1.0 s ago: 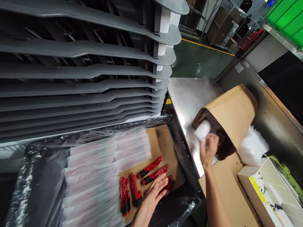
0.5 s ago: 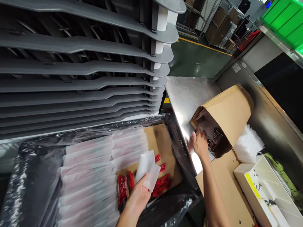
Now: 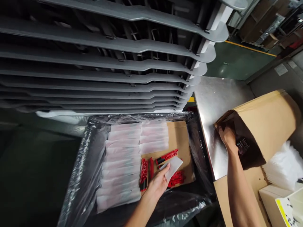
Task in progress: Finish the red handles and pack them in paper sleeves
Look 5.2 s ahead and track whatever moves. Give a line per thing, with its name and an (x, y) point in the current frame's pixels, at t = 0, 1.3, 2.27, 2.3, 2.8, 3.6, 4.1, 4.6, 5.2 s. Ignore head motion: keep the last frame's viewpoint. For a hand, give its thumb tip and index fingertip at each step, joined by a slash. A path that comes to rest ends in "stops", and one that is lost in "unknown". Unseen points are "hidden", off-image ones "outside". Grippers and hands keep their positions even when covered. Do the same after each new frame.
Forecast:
white paper sleeve: (171, 168) (151, 190) (144, 179) (146, 179) (170, 157) (175, 142) (177, 155) (174, 160) (177, 167)
red handle with black grip: (167, 156) (167, 156) (170, 157) (171, 157) (195, 166) (186, 177) (182, 171) (179, 172) hidden
left hand: (170, 165)/(169, 161) (141, 188)/(148, 193) (143, 178)/(140, 175) (144, 176)/(142, 173) (169, 153)/(169, 153) (178, 153)/(180, 157) (183, 168)/(180, 175) (176, 161)/(179, 167) (177, 163)/(180, 169)
right hand: (219, 124)/(222, 123) (155, 178)/(158, 182) (156, 164)/(157, 158) (158, 162)/(158, 157) (201, 179)/(203, 179) (193, 188)/(186, 199) (188, 178)/(183, 190) (184, 178)/(181, 190) (188, 177)/(187, 179)

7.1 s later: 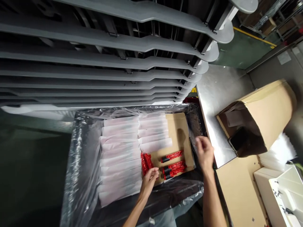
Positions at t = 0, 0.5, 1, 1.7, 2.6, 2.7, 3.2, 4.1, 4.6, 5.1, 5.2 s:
white paper sleeve: hidden hidden (235, 124) (183, 171) (114, 184) (113, 182) (138, 167) (177, 151) (178, 155) (182, 163) (183, 165)
red handle with black grip: (149, 163) (149, 163) (149, 163) (149, 163) (149, 163) (150, 167) (157, 175) (187, 178) (191, 177) (187, 176) (186, 176)
left hand: (160, 170)/(158, 170) (174, 168)/(172, 167) (183, 165)/(181, 163) (180, 158)/(182, 156) (114, 184)/(117, 175) (114, 182)/(115, 174) (139, 164)/(137, 163) (173, 146)/(178, 146) (180, 151)/(181, 151) (185, 162)/(188, 166) (184, 163)/(188, 169)
right hand: (198, 137)/(197, 137) (241, 129)/(241, 127) (237, 126)/(234, 127) (192, 167)/(193, 162) (154, 176)/(157, 173) (153, 177)/(156, 172) (163, 182)/(166, 179) (192, 192)/(199, 183) (191, 188)/(203, 177) (199, 180)/(202, 173) (195, 177)/(197, 173)

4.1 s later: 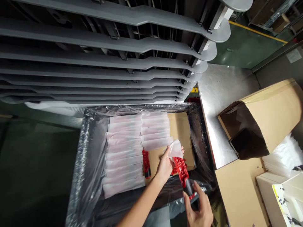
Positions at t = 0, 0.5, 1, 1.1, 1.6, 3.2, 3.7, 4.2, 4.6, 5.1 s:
white paper sleeve: (176, 149) (177, 154) (180, 162) (181, 164) (181, 166) (160, 152) stops
white paper sleeve: hidden hidden hidden hidden hidden hidden hidden (227, 127) (187, 147) (154, 191)
left hand: (172, 144)/(177, 145) (178, 150)/(180, 150) (183, 161)/(186, 165) (183, 162)/(186, 168) (181, 165)/(184, 168) (166, 170)/(169, 167) (170, 169)/(173, 166) (181, 164)/(185, 163) (182, 158)/(178, 161) (148, 179)/(152, 182)
right hand: (188, 191)/(196, 183) (188, 187)/(201, 177) (196, 179)/(200, 173) (192, 176)/(194, 173) (192, 176)/(191, 169) unknown

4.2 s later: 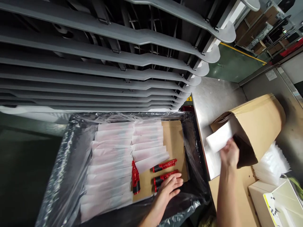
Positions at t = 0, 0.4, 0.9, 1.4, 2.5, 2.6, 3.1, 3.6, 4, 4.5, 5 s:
white paper sleeve: (221, 136) (182, 157) (144, 209) (122, 212) (126, 179) (140, 161) (163, 150) (175, 140) (182, 144) (188, 147) (193, 155)
red handle with black grip: (135, 177) (135, 177) (135, 177) (135, 177) (149, 193) (155, 190) (188, 174) (200, 177) (204, 180) (210, 188) (205, 184)
left hand: (176, 176)/(180, 174) (176, 169)/(172, 172) (139, 195)/(143, 199) (123, 205)/(124, 203) (125, 175)/(127, 165) (138, 166)/(139, 157) (163, 152)/(163, 144) (184, 154)/(184, 148) (186, 156)/(186, 153) (195, 159)/(193, 156) (197, 166)/(197, 170)
right hand: (223, 138)/(219, 136) (189, 163)/(185, 160) (150, 195)/(148, 184) (116, 207)/(120, 202) (147, 196)/(151, 204) (162, 197)/(161, 212) (193, 194)/(180, 195) (204, 200)/(196, 195) (209, 206)/(201, 199) (217, 213)/(221, 206) (204, 197)/(214, 191)

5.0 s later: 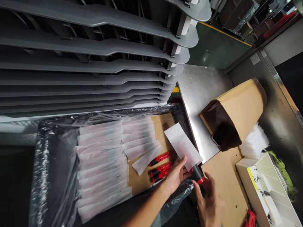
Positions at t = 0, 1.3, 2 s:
white paper sleeve: (183, 146) (179, 173) (188, 163)
red handle with black grip: (196, 170) (184, 187) hidden
left hand: (187, 156)/(188, 159) (177, 163)/(184, 168) (150, 164)/(148, 160)
right hand: (194, 182)/(204, 174) (189, 177)/(192, 188) (191, 173)/(196, 175)

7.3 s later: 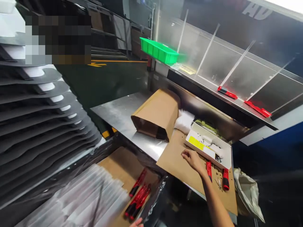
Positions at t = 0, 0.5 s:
right hand: (182, 155)/(181, 157) (147, 132)/(148, 130)

